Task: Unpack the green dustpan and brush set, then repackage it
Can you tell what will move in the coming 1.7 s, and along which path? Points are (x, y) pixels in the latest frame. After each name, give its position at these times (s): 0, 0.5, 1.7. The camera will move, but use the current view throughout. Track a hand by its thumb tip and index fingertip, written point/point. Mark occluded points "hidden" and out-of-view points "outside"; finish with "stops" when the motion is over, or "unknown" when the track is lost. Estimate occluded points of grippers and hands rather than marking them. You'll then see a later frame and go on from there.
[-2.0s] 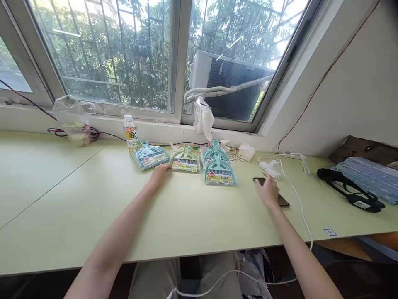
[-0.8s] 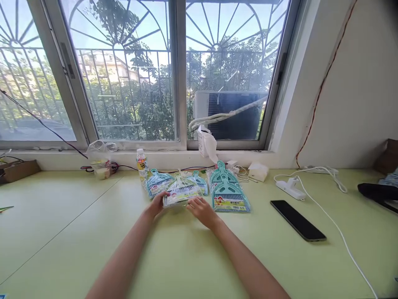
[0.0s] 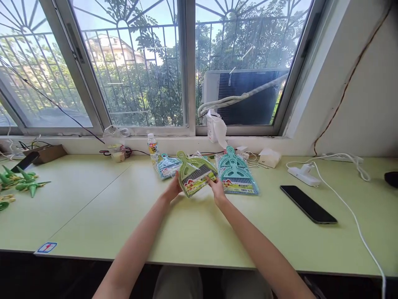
green dustpan: (195, 173) (192, 187) (180, 169)
green hand brush with gray bristles: (195, 172) (194, 187) (181, 172)
colorful paper label card: (200, 182) (200, 186) (202, 199)
clear plastic bag: (196, 174) (142, 171) (139, 180)
left hand: (179, 171)/(188, 174) (134, 176)/(143, 169) (170, 169)/(171, 168)
right hand: (205, 176)/(208, 178) (204, 177)/(208, 179) (210, 190)/(202, 178)

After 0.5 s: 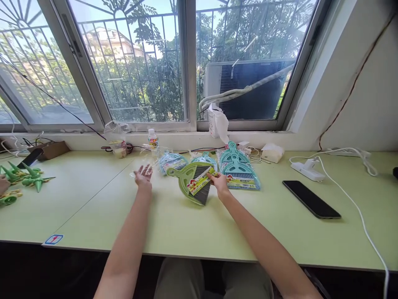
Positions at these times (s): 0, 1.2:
green dustpan: (193, 181) (180, 164)
green hand brush with gray bristles: (195, 181) (182, 167)
colorful paper label card: (201, 180) (203, 193)
clear plastic bag: (143, 166) (140, 175)
left hand: (135, 171)/(144, 164) (171, 163)/(172, 163)
right hand: (205, 172)/(209, 173) (211, 184)/(203, 172)

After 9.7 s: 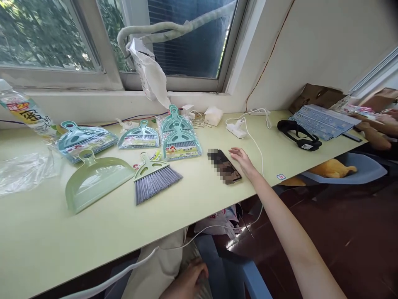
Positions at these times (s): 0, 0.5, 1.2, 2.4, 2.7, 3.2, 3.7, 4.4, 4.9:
green dustpan: (98, 179) (98, 179) (98, 179) (99, 179) (99, 182) (125, 194) (126, 188) (124, 183) (106, 167)
green hand brush with gray bristles: (153, 176) (153, 176) (153, 176) (150, 182) (148, 185) (126, 198) (123, 193) (120, 190) (108, 171)
left hand: (197, 290)/(208, 280) (207, 280)/(222, 279) (209, 288)/(218, 283) (72, 174)/(77, 171) (74, 175)/(78, 173) (101, 185)/(97, 194) (93, 178)/(105, 172) (92, 173)/(90, 157) (98, 169)/(96, 163)
right hand: (230, 154)/(232, 149) (222, 156)/(224, 147) (229, 155)/(227, 146) (142, 175)/(148, 170) (139, 177)/(145, 170) (111, 183)/(119, 177) (109, 181)/(116, 178) (108, 177)/(115, 177) (134, 152)/(132, 146)

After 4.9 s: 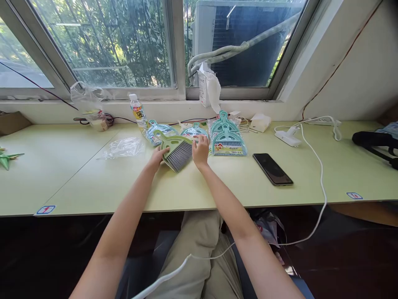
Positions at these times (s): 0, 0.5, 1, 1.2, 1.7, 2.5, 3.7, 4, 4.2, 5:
green dustpan: (175, 149) (166, 141) (166, 144) (170, 147) (172, 143) (172, 143) (179, 142) (184, 136) (177, 144) (177, 143)
green hand brush with gray bristles: (175, 152) (167, 141) (167, 145) (171, 147) (172, 144) (173, 143) (179, 142) (184, 136) (178, 144) (178, 143)
colorful paper label card: hidden (189, 150) (190, 152) (196, 144) (179, 146) (181, 145) (185, 142) (191, 137) (185, 143) (184, 144)
clear plastic bag: (123, 148) (123, 148) (123, 148) (123, 148) (123, 148) (123, 148) (113, 130) (151, 138) (152, 136) (153, 133)
left hand: (171, 149)/(169, 146) (164, 146)/(158, 140) (165, 147)/(160, 144) (168, 149)/(163, 145) (174, 151)/(169, 144) (174, 154)/(168, 143) (119, 145)/(118, 141) (149, 145)/(150, 140) (148, 146)/(150, 142) (153, 142)/(155, 137)
right hand: (196, 141)/(194, 137) (186, 153)/(182, 148) (188, 152)/(188, 153) (197, 139)/(196, 139) (175, 151)/(177, 143) (181, 148)/(183, 141) (185, 147)/(189, 142) (190, 143)/(193, 137) (186, 146)/(188, 141) (185, 146)/(188, 141)

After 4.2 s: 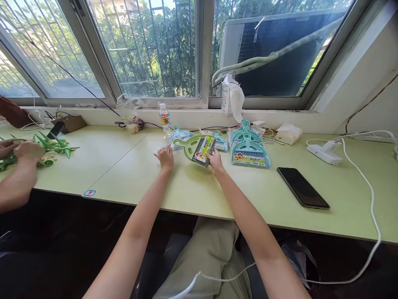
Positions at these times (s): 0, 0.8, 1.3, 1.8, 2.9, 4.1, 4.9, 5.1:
clear plastic bag: (174, 140) (175, 137) (176, 139) (182, 134) (184, 139) (198, 145) stops
left hand: (171, 148)/(172, 145) (176, 146)/(177, 141) (177, 146)/(178, 142) (186, 149)/(188, 145) (184, 147)/(181, 139) (197, 162)/(196, 154) (196, 159)/(196, 152) (195, 157)/(195, 148)

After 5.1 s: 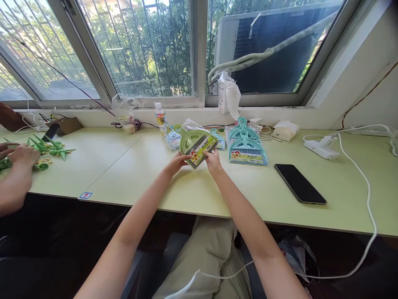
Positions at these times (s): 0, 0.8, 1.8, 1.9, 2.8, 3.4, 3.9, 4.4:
clear plastic bag: (196, 143) (199, 141) (201, 143) (201, 143) (194, 146) (195, 150) (195, 152) (201, 144)
left hand: (192, 156)/(192, 147) (191, 150)/(194, 146) (196, 156)/(198, 153) (198, 156)/(200, 153) unknown
right hand: (202, 151)/(208, 145) (205, 149)/(211, 143) (207, 150)/(213, 143) (207, 150)/(214, 143) (209, 147)/(207, 146) (211, 144)/(210, 145) (210, 147)/(211, 145) (213, 150)/(215, 146)

